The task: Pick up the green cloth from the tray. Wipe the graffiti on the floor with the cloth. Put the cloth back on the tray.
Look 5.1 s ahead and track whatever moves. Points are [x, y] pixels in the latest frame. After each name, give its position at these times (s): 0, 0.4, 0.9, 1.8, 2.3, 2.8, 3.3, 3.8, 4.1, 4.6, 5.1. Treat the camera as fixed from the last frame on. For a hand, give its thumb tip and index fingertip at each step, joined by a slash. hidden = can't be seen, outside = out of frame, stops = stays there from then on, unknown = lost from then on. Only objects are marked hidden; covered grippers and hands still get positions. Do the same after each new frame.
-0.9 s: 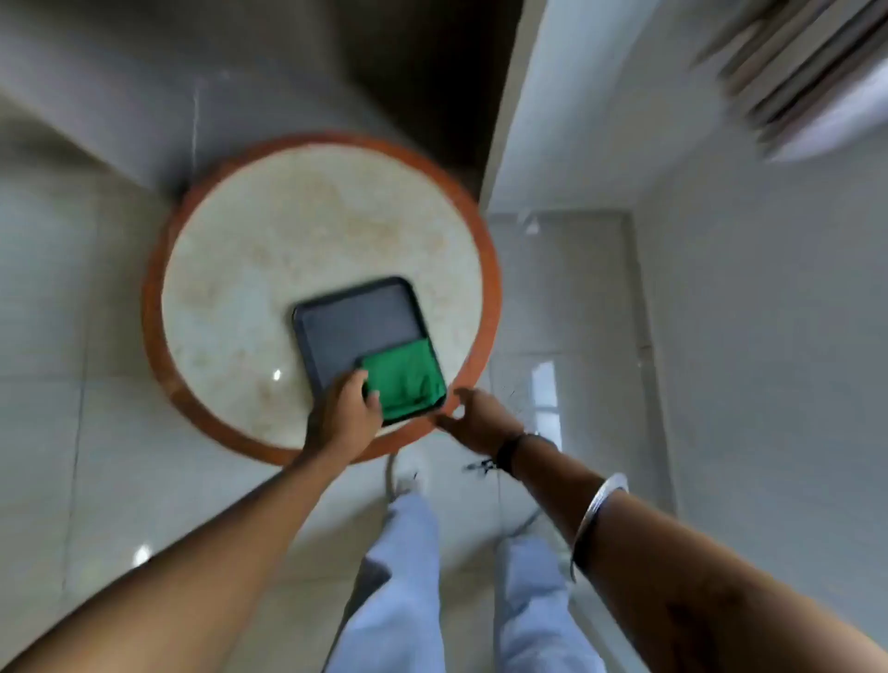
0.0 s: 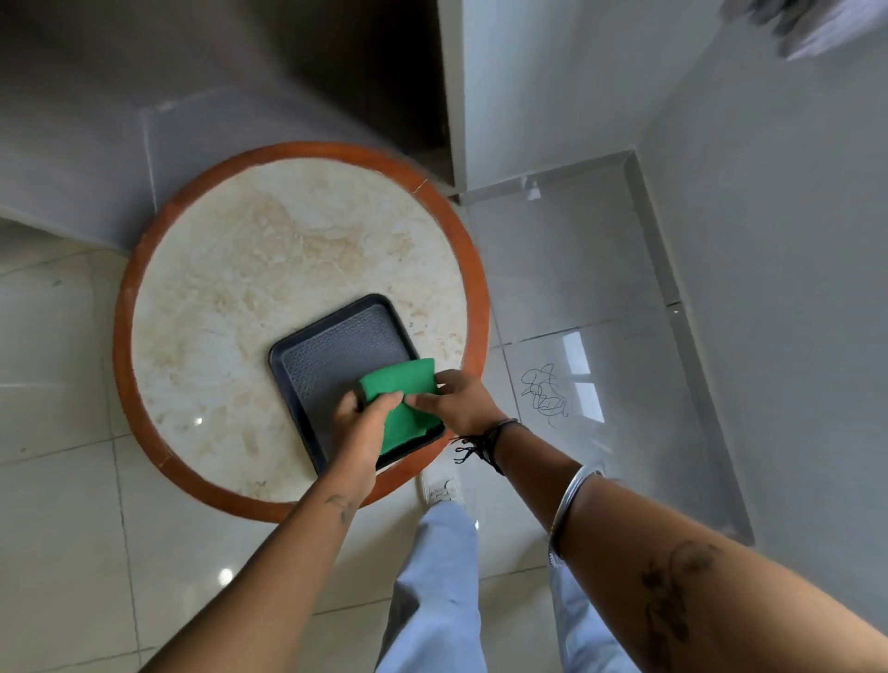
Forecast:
folded green cloth: [402, 400] [551, 356] [625, 415] [557, 424] [548, 423] [547, 402] [563, 368] [527, 389] [584, 391] [584, 423] [575, 380]
left hand: [401, 395]/[392, 386] [556, 351]/[547, 332] [582, 408]/[566, 399] [514, 421]/[503, 386] [501, 429]/[503, 387] [495, 429]/[499, 389] [496, 432]/[501, 391] [494, 431]/[500, 390] [495, 429]/[498, 390] [508, 429]/[499, 408] [561, 372]/[563, 371]
right hand: [411, 395]/[424, 388] [562, 360]/[548, 350] [622, 414]/[629, 411] [549, 464]/[547, 428] [541, 456]/[538, 426] [544, 413]/[553, 389] [532, 383]/[548, 364] [527, 412]/[523, 389] [557, 404]/[577, 388] [575, 438]/[583, 429] [599, 392]/[575, 375]

